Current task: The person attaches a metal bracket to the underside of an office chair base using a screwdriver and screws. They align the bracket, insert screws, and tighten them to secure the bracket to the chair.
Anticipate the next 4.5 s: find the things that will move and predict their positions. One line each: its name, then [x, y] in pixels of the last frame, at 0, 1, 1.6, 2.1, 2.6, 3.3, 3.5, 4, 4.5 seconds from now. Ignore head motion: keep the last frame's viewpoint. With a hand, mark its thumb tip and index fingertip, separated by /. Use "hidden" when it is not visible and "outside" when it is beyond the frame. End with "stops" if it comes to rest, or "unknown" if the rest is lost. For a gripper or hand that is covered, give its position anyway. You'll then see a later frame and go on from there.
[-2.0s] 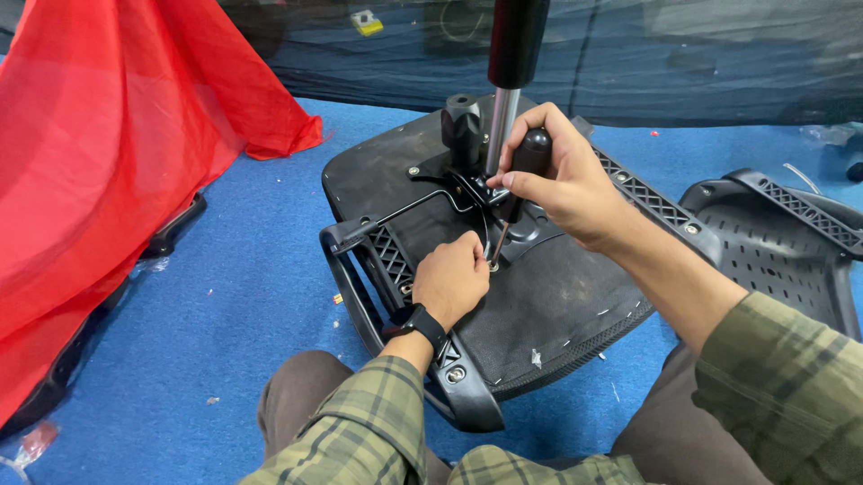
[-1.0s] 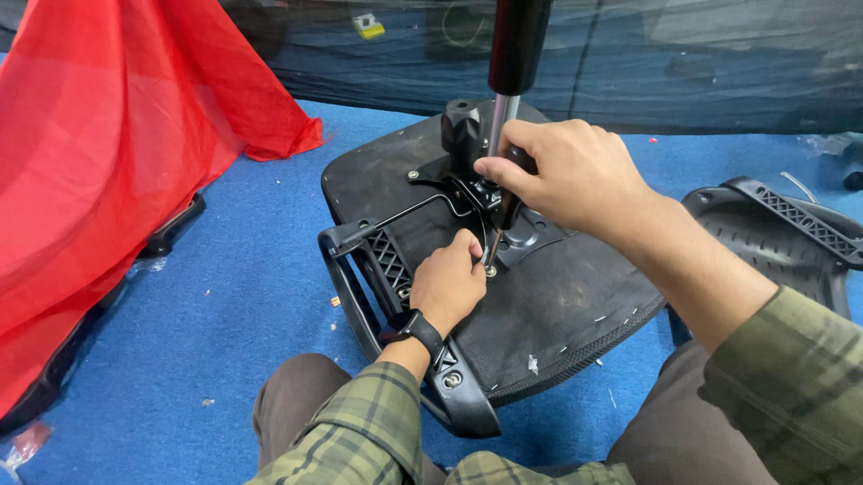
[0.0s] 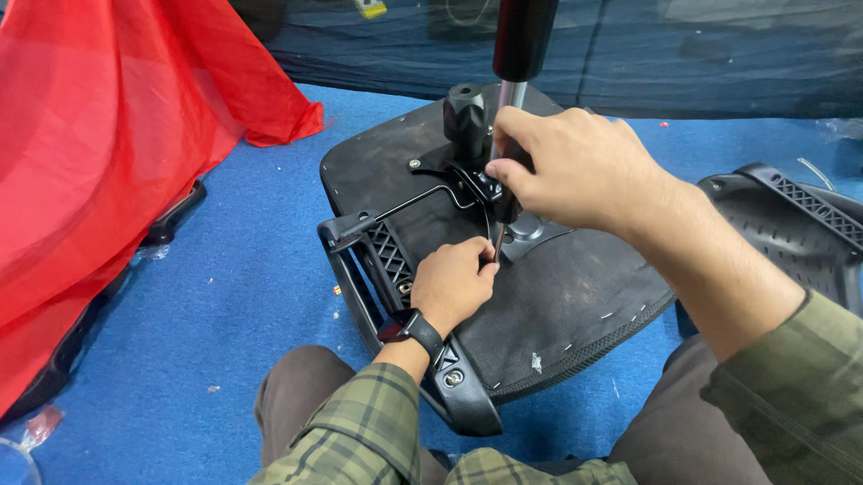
left hand: [495, 265]/[491, 261] [494, 263]/[489, 260] [493, 264]/[488, 258] [492, 264]/[487, 258] [484, 262]/[482, 245] [479, 254]/[478, 248] stops
right hand: [500, 169]/[517, 154] [494, 169]/[499, 150] [507, 161]/[523, 138] [504, 157]/[565, 155] [494, 185]/[491, 167] [535, 203]/[505, 184] [547, 201]/[530, 192] [493, 205]/[492, 178] [499, 198]/[481, 158]

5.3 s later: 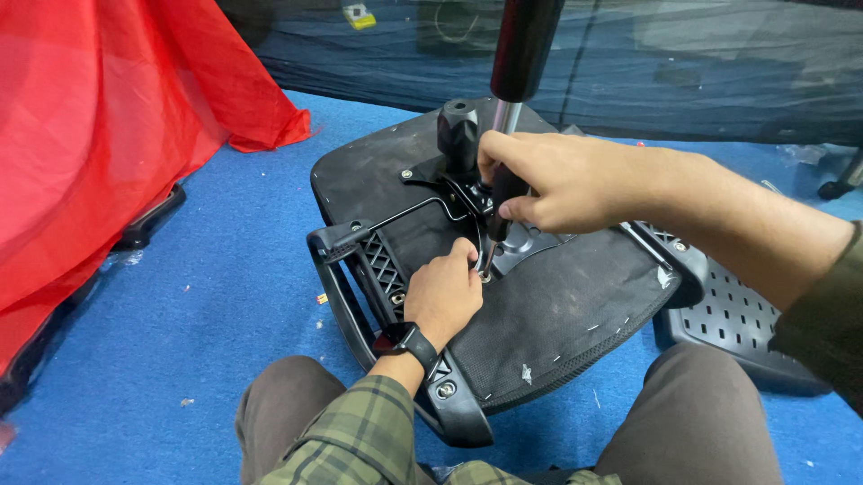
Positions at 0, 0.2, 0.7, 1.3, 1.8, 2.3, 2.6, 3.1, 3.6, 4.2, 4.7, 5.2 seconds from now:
black-handled screwdriver: [500, 216] [498, 215] [489, 216] [495, 214] [489, 200] [495, 214] [494, 233] [470, 267] hidden hidden hidden [555, 249]
black office chair with base: [485, 252] [485, 252] [485, 252] [485, 252] [485, 252] [485, 252] [485, 252] [485, 252] [493, 249] [497, 251] [501, 241] [498, 242]
left hand: [476, 271]/[470, 258] [477, 269]/[473, 259] [477, 270]/[469, 263] [483, 276]/[482, 272] [488, 275]/[481, 274] [488, 276]/[481, 272] [476, 261]/[471, 258] [446, 235]/[446, 239] [411, 244]/[407, 248] [431, 274]/[426, 269] [494, 299]/[489, 292] [560, 324]/[551, 301]
right hand: [498, 217]/[489, 177] [497, 215]/[490, 181] [477, 208]/[503, 177] [493, 200]/[502, 163] [485, 208]/[490, 171] [477, 223]/[480, 188] [472, 245]/[481, 242] [457, 277]/[492, 252] [453, 288]/[492, 258] [473, 290]/[505, 254] [521, 287]/[530, 241] [561, 273]/[548, 230]

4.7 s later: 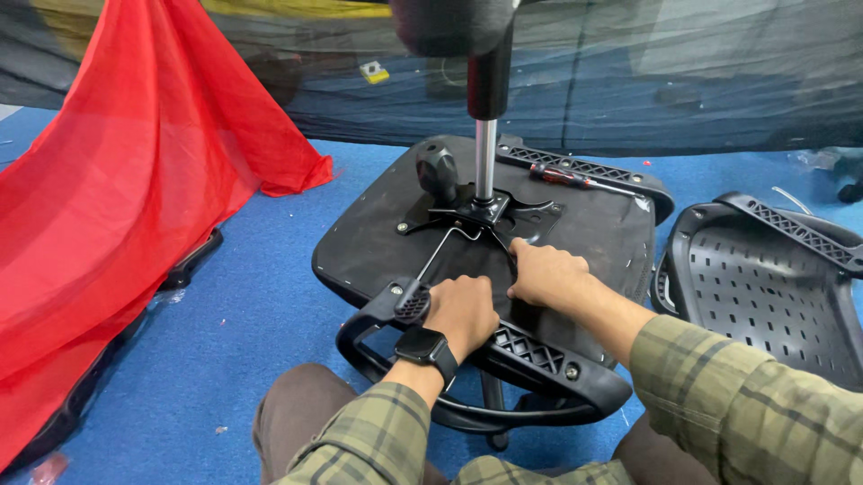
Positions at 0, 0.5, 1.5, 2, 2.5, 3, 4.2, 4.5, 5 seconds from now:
black-handled screwdriver: hidden [542, 259] [565, 245] [566, 247] [527, 229] [519, 260] [601, 308] [604, 298] [609, 286]
left hand: [483, 307]/[479, 301] [546, 329]/[537, 308] [478, 316]/[454, 311] [501, 335]/[482, 312] [560, 320]/[530, 301] [547, 310]/[533, 303] [464, 271]/[443, 247] [464, 268]/[445, 252] [468, 275]/[448, 253]
right hand: [509, 296]/[517, 253] [548, 282]/[535, 242] [560, 276]/[563, 233] [569, 274]/[570, 244] [514, 258]/[524, 231] [493, 284]/[535, 286] [537, 338]/[537, 278] [557, 330]/[547, 272] [573, 314]/[558, 258]

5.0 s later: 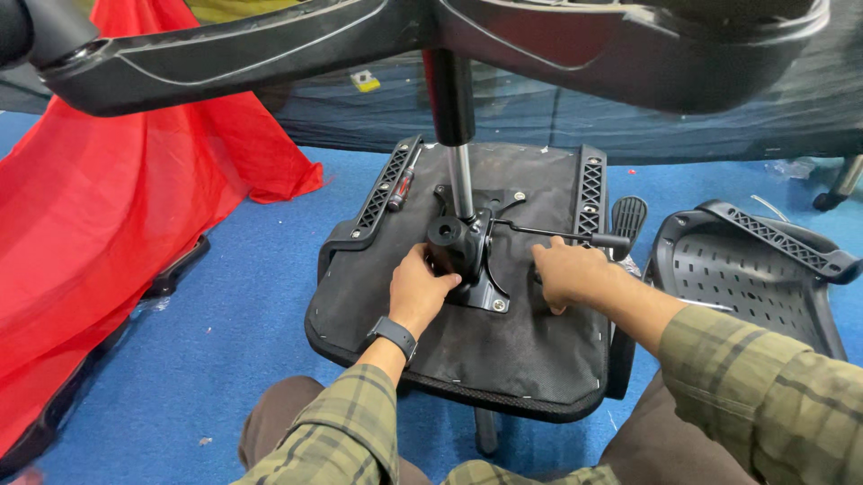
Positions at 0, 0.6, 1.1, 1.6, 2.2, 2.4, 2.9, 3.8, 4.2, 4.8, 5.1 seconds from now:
black-handled screwdriver: [593, 286] [549, 233] [522, 239] [522, 245] [520, 251] [519, 250] [524, 255] [524, 247] [517, 249] [512, 241] [519, 246]
left hand: [456, 278]/[437, 257] [460, 282]/[435, 259] [473, 274]/[444, 254] [480, 277]/[448, 258] [509, 317]/[494, 303] [517, 315]/[507, 300] [521, 309]/[518, 302] [525, 306]/[514, 299] [524, 302]/[518, 296] stops
right hand: [559, 313]/[544, 260] [518, 213]/[519, 187] [509, 223]/[512, 197] [511, 235]/[510, 206] [503, 249]/[506, 222] [506, 253]/[509, 226] [511, 262]/[513, 234] [513, 245]/[517, 206] [517, 233]/[512, 200] [501, 221]/[510, 201] [495, 226]/[533, 213]

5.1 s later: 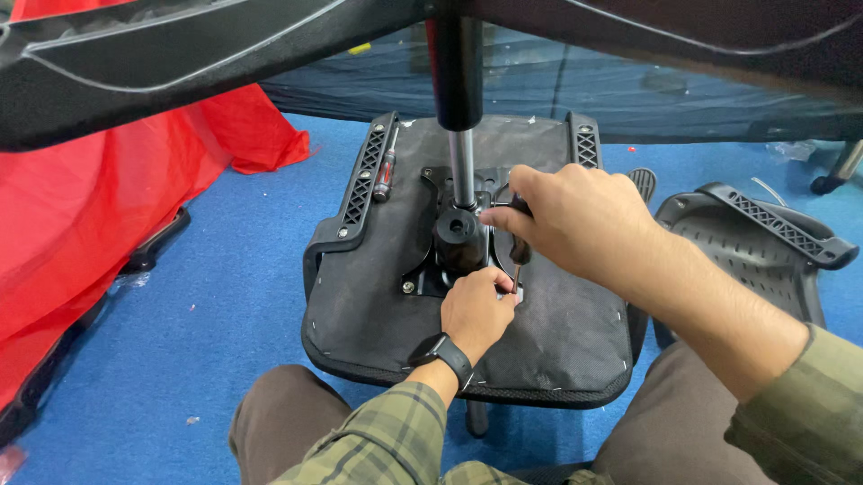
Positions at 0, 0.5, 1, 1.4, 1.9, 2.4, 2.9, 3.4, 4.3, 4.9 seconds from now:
right hand: [495, 220]/[537, 205] [491, 220]/[501, 202] [498, 216]/[516, 212] [487, 218]/[535, 205] [495, 222]/[513, 209] [497, 224]/[503, 211] [496, 221]/[519, 202] [498, 210]/[530, 207] [504, 228]/[521, 205] [505, 212]/[526, 199]

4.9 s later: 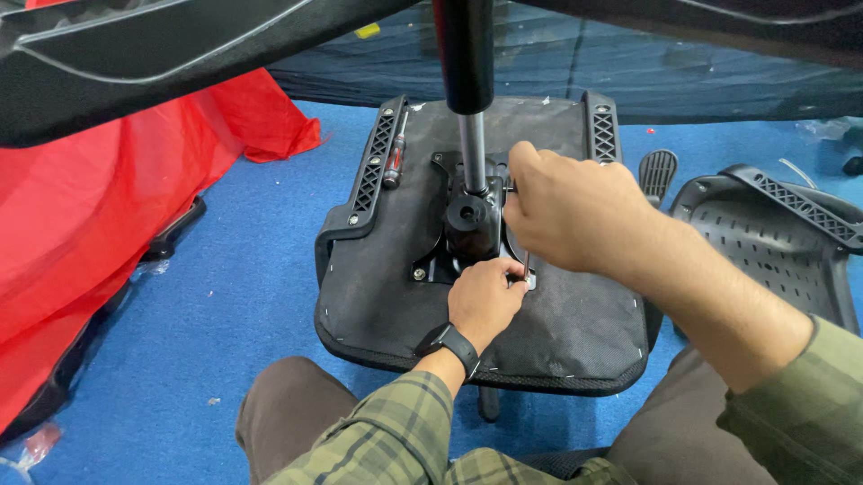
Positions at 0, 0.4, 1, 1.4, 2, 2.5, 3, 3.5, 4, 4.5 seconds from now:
black-handled screwdriver: [520, 236] [526, 242] [526, 228] [528, 229] [520, 230] [546, 222] [549, 228] [555, 225] [554, 226] [541, 228]
right hand: [515, 195]/[536, 182] [508, 190]/[545, 181] [494, 191]/[550, 189] [508, 192]/[530, 180] [507, 229]/[499, 180] [547, 217]/[552, 166] [549, 218]/[557, 170] [556, 214]/[570, 171] [556, 216]/[574, 174] [532, 211]/[551, 179]

